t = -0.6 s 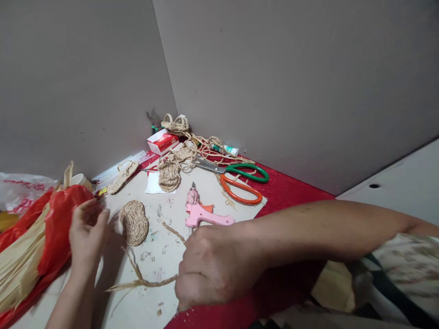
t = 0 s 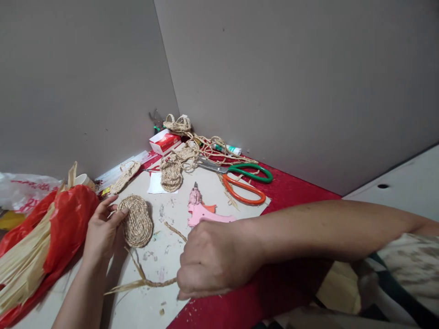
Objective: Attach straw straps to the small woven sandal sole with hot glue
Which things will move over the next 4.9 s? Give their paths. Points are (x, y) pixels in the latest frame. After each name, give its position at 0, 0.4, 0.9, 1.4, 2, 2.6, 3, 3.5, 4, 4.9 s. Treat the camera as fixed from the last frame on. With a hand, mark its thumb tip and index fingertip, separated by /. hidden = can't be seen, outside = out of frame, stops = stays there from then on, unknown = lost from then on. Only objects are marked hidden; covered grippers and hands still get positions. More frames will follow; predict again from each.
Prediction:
woven straw sandal sole: (136, 220) (142, 220) (157, 222) (156, 225) (143, 222) (144, 225) (142, 227) (143, 228) (138, 233) (142, 230)
left hand: (129, 208)/(119, 198) (129, 210)/(125, 200) (144, 217)/(144, 207) (154, 219)/(152, 209) (140, 216)/(136, 203) (141, 218)/(141, 210) (142, 219)/(142, 212) (147, 213)/(149, 209) (148, 214)/(149, 210) (149, 215)/(149, 213)
right hand: (181, 297)/(194, 282) (169, 221)/(190, 228) (162, 232)/(182, 230) (166, 236)/(181, 236) (169, 230)/(172, 229) (171, 235)/(172, 234) (172, 234)/(173, 234) (175, 192)/(175, 193) (187, 149)/(190, 142) unknown

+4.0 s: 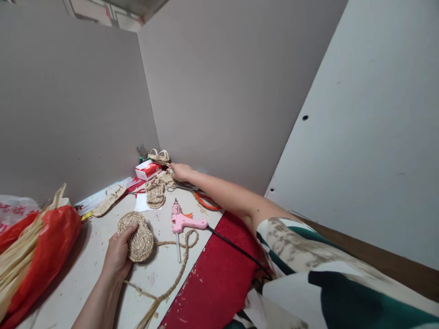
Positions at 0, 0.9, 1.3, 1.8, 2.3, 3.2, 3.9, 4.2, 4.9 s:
small woven straw sandal with straps: (156, 194) (156, 194) (158, 196) (166, 197) stops
small straw sandal with white-trimmed strap: (165, 180) (165, 180) (160, 175) (149, 167) (148, 186) (139, 177) (139, 185) (139, 185) (134, 195)

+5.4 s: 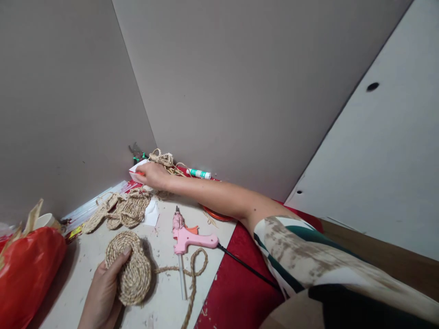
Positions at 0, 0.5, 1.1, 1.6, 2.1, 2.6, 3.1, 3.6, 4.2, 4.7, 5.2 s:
woven straw sandal with pearl strap: (158, 158) (153, 150) (133, 213) (135, 208) (138, 192) (132, 187) (135, 184) (129, 196) (133, 196) stops
right hand: (136, 177)/(136, 174) (150, 155)/(153, 152) (148, 214)/(167, 204) (156, 221)/(162, 216) (154, 216)/(154, 218) (154, 211)/(156, 215) (147, 210)/(154, 212) (137, 220)/(138, 218) (144, 191)/(144, 192) (149, 167)/(158, 173) (155, 177)/(159, 179)

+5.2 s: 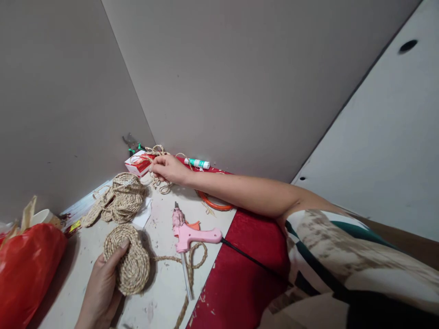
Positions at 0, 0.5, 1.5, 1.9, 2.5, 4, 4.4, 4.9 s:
woven straw sandal with pearl strap: (128, 189) (128, 189) (128, 189) (121, 188) (120, 189) (118, 186) stops
right hand: (150, 169)/(154, 171) (174, 140)/(177, 145) (137, 151)/(140, 155) (136, 207)/(139, 208) (137, 205)/(135, 206) (120, 192)/(118, 180) (115, 190)/(125, 188) (115, 193)/(125, 188)

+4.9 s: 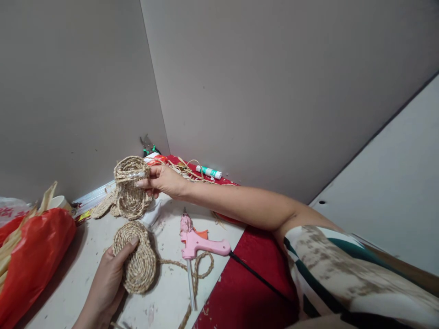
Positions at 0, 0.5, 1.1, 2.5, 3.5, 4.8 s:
woven straw sandal with pearl strap: (132, 182) (137, 181) (137, 184) (135, 188) (139, 208) (139, 208)
right hand: (132, 188)/(141, 185) (136, 186)/(144, 179) (138, 188)/(145, 181) (138, 190)/(137, 174) (139, 188)/(136, 172) (140, 185)/(133, 169)

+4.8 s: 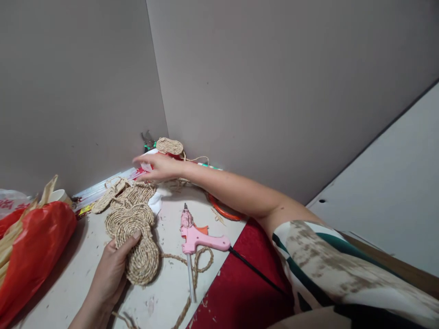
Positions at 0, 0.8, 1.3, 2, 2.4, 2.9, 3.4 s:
small straw sandal with white-trimmed strap: (120, 200) (120, 200) (120, 200) (120, 200) (132, 191) (163, 150) (163, 148)
woven straw sandal with pearl strap: (129, 219) (140, 150) (162, 145) (162, 145) (162, 145) hidden hidden
flat pale straw sandal: (108, 196) (108, 196) (108, 196) (100, 199) (118, 180) (152, 143) (154, 154)
right hand: (141, 180)/(133, 164) (149, 147)/(145, 140) (151, 153)/(145, 144) (130, 190)/(110, 190) (136, 172)/(131, 175) (161, 138)/(155, 139) (171, 141)/(166, 139)

